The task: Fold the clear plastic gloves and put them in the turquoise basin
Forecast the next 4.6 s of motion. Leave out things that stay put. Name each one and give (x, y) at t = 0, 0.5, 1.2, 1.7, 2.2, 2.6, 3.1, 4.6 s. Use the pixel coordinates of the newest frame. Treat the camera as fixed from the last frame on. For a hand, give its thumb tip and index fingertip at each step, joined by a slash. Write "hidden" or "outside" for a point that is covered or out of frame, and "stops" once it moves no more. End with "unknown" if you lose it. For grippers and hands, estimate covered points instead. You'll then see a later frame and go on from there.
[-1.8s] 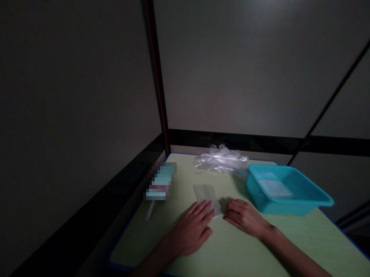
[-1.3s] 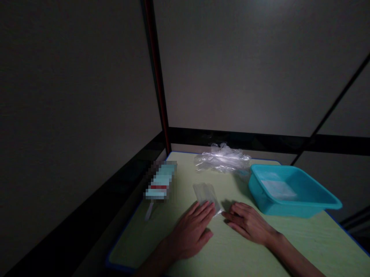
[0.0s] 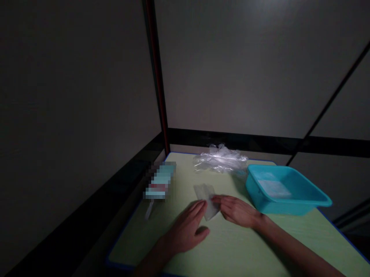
folded clear plastic glove: (207, 201) (206, 194) (200, 193) (200, 193) (204, 196) (205, 194) stops
left hand: (205, 232)/(209, 204) (200, 204)/(200, 188) (198, 196)/(196, 184) (194, 194)/(193, 184) (208, 205)/(204, 190) (207, 210)/(204, 191) (202, 210)/(202, 189) (200, 196)/(197, 183)
right hand: (222, 210)/(214, 210) (214, 187)/(214, 189) (207, 198)/(201, 187) (204, 202)/(201, 186) (205, 201)/(201, 186) (205, 203)/(204, 186) (211, 198)/(208, 199) (210, 190)/(212, 186)

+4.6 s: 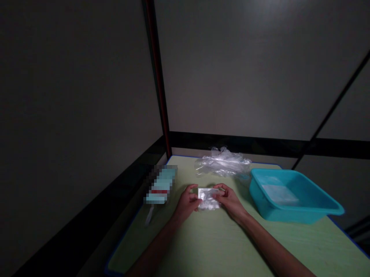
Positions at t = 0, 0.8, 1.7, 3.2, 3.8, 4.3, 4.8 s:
folded clear plastic glove: (208, 199) (200, 200) (208, 210) (292, 190) (282, 209) (271, 203) (275, 206)
turquoise plastic basin: (291, 196) (291, 196) (291, 196) (302, 202) (289, 203) (287, 202) (296, 203)
right hand: (212, 195)/(214, 191) (205, 215)/(198, 212) (209, 199)/(203, 196) (291, 181)/(284, 184) (285, 207)/(275, 211) (280, 210)/(263, 201) (289, 216)/(270, 207)

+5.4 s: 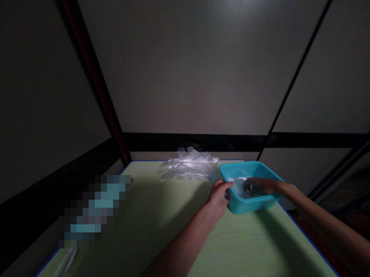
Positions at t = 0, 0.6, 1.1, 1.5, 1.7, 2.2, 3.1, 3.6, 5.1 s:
clear plastic glove: hidden hidden (188, 165) (184, 166) (180, 167) (170, 227) (174, 229) (175, 236) (178, 244)
left hand: (236, 183)/(227, 186) (185, 208)/(185, 204) (160, 210)/(155, 212) (158, 210)/(155, 211) (154, 207)/(153, 207) (154, 214)/(160, 201) (149, 207)/(138, 187) (170, 233)/(176, 210) outside/(178, 232)
right hand: (252, 193)/(245, 193) (221, 165)/(217, 166) (185, 171)/(187, 166) (187, 162)/(188, 159) (182, 162)/(181, 164) (168, 222)/(162, 214) (161, 263)/(166, 218) (172, 236)/(175, 208) (154, 211)/(145, 202)

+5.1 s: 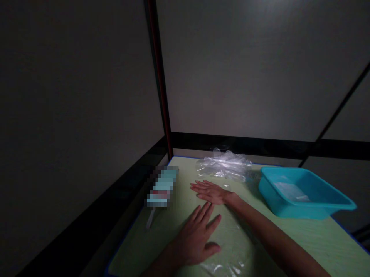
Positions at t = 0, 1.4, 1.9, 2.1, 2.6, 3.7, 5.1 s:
clear plastic glove: (222, 227) (221, 217) (222, 217) (223, 217) (222, 212) (220, 215) (219, 226)
left hand: (218, 253)/(222, 218) (223, 249)/(220, 214) (221, 254)/(221, 217) (223, 260)/(225, 219) (214, 257)/(223, 232) (200, 197)/(202, 205) (213, 221)/(211, 199)
right hand: (199, 197)/(190, 188) (219, 202)/(215, 189) (261, 269)/(253, 258) (257, 255)/(256, 259) (258, 227)/(253, 231) (228, 181)/(225, 178) (215, 203)/(211, 188)

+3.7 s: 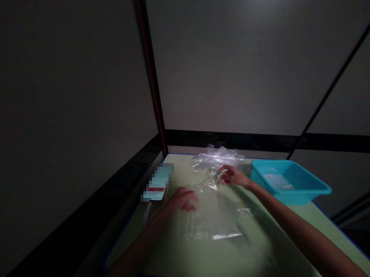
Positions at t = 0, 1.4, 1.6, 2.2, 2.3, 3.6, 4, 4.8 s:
clear plastic glove: (214, 208) (214, 218) (213, 218) (211, 214) (211, 214) (212, 220) (215, 214) (219, 209)
left hand: (194, 192)/(197, 200) (208, 214)/(205, 193) (202, 211)/(200, 192) (184, 198)/(184, 183) (185, 199)/(185, 183) unknown
right hand: (221, 176)/(219, 173) (209, 197)/(206, 183) (212, 192)/(210, 180) (216, 179)/(210, 168) (219, 180)/(213, 168) (216, 213)/(212, 194) (229, 197)/(225, 183) (239, 195)/(238, 187)

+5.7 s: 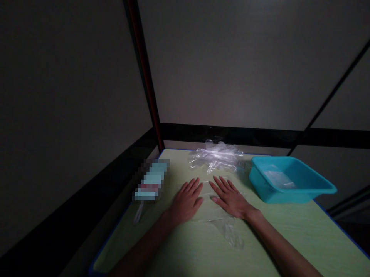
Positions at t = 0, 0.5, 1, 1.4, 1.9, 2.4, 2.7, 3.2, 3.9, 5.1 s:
clear plastic glove: (210, 205) (209, 201) (215, 203) (215, 203) (217, 203) (216, 203) (215, 203) (213, 199) (207, 197) (208, 199)
left hand: (202, 200)/(204, 186) (195, 193)/(197, 178) (207, 211)/(213, 195) (207, 212)/(212, 196) (207, 213)/(212, 196) (208, 209)/(213, 196) (208, 209)/(214, 206) (203, 206)/(212, 200) (213, 238)/(222, 213) (198, 246)/(206, 219)

